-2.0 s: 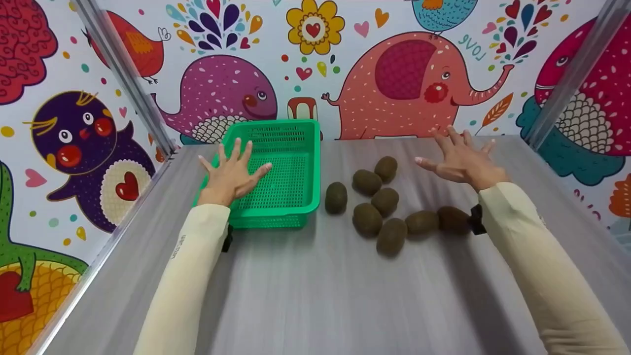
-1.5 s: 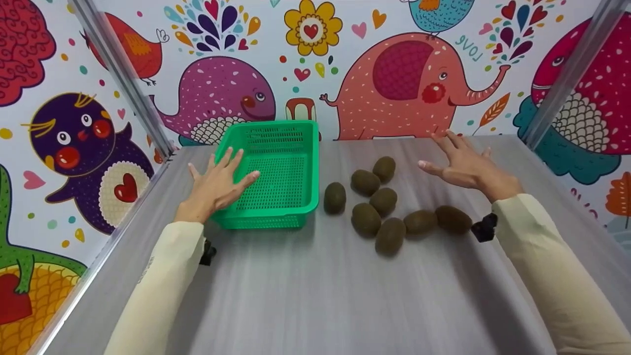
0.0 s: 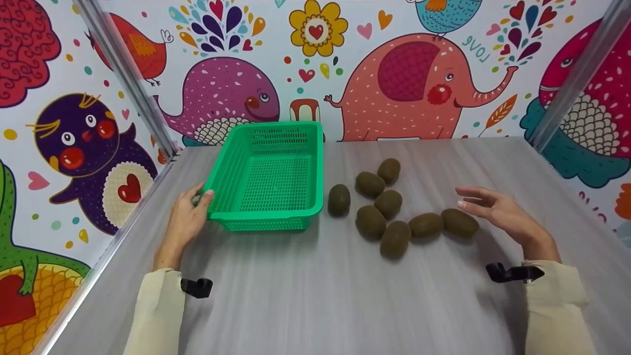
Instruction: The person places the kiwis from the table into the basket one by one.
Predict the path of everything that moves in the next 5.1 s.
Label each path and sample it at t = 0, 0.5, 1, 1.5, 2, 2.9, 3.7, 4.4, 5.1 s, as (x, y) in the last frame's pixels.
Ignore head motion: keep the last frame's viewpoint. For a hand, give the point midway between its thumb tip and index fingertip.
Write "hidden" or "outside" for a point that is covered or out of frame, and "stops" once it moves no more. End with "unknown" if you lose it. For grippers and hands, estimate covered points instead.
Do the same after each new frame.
brown kiwi: (459, 224) (459, 224) (458, 222) (457, 219) (454, 209) (440, 185) (414, 176) (375, 156) (327, 145)
left hand: (205, 191) (201, 197) (200, 199) (201, 202) stops
right hand: (458, 203) (455, 213) (453, 221) (452, 220) (453, 209) (445, 182) (416, 175) (378, 154) (330, 142)

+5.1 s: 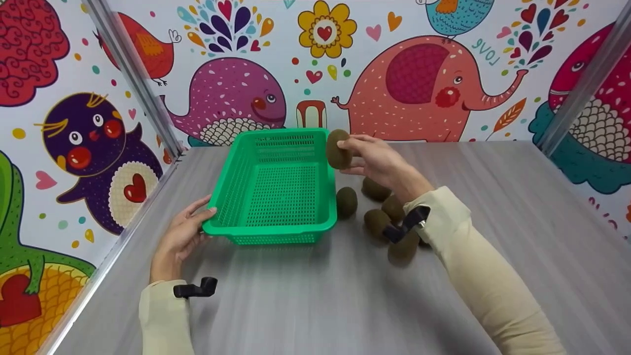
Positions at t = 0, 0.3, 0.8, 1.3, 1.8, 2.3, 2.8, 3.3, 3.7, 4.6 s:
brown kiwi: (339, 149) (327, 149) (314, 150) (310, 150) (299, 154) (293, 159) (296, 168) (270, 165) stops
right hand: (339, 145) (329, 146) (317, 147) (311, 147) (298, 150) (297, 155) (301, 164) (305, 169) (298, 160) (309, 157)

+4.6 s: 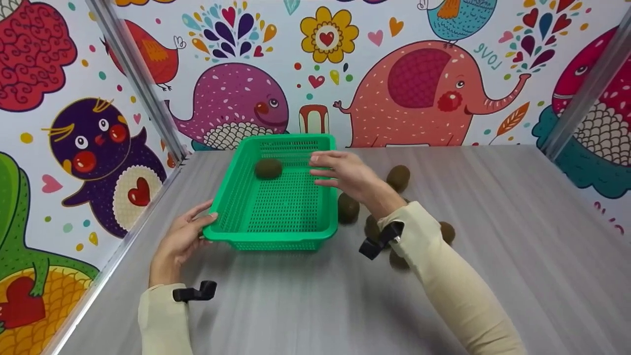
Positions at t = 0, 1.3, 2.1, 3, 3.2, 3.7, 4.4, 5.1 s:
right hand: (311, 161) (370, 191) (418, 201) (440, 212) (439, 218) (432, 227) (432, 238) (434, 226)

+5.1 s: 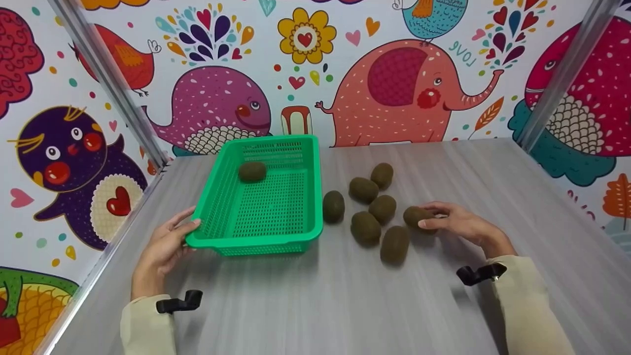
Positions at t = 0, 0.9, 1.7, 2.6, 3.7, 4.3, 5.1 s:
brown kiwi: (420, 219) (425, 198) (409, 192) (383, 173) (317, 155) (295, 158) (277, 173)
right hand: (418, 222) (425, 195) (410, 190) (389, 165) (323, 148) (299, 152) (282, 168)

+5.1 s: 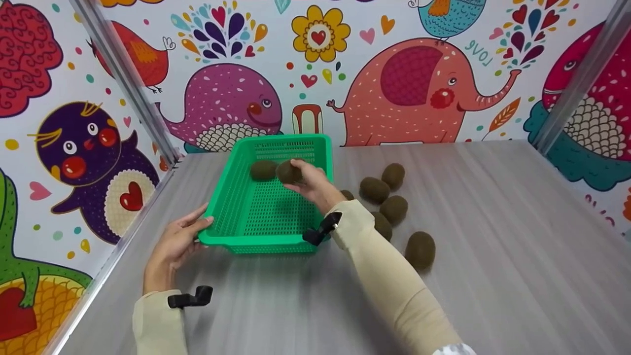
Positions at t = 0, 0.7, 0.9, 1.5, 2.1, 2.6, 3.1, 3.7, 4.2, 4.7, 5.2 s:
right hand: (293, 166) (299, 173) (301, 175) (302, 172) (291, 168) (296, 169) (315, 170) (337, 185) (361, 195) (387, 201) (402, 207)

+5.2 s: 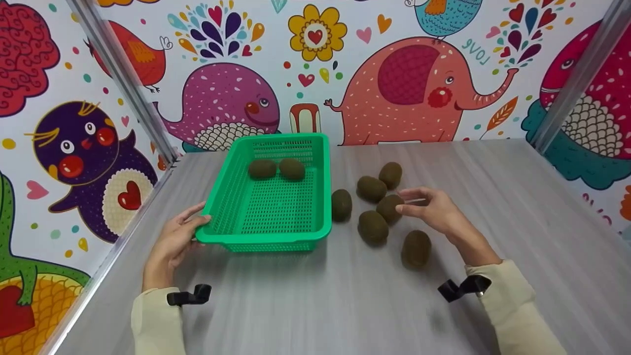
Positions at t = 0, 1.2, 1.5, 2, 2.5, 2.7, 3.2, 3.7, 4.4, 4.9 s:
brown kiwi: (416, 249) (420, 253) (418, 251) (414, 250) (410, 240) (404, 234) (385, 215) (365, 197) (329, 179) (310, 173)
right hand: (398, 206) (411, 234) (411, 239) (409, 243) (406, 236) (403, 228) (392, 210) (375, 192) (337, 178) (314, 172)

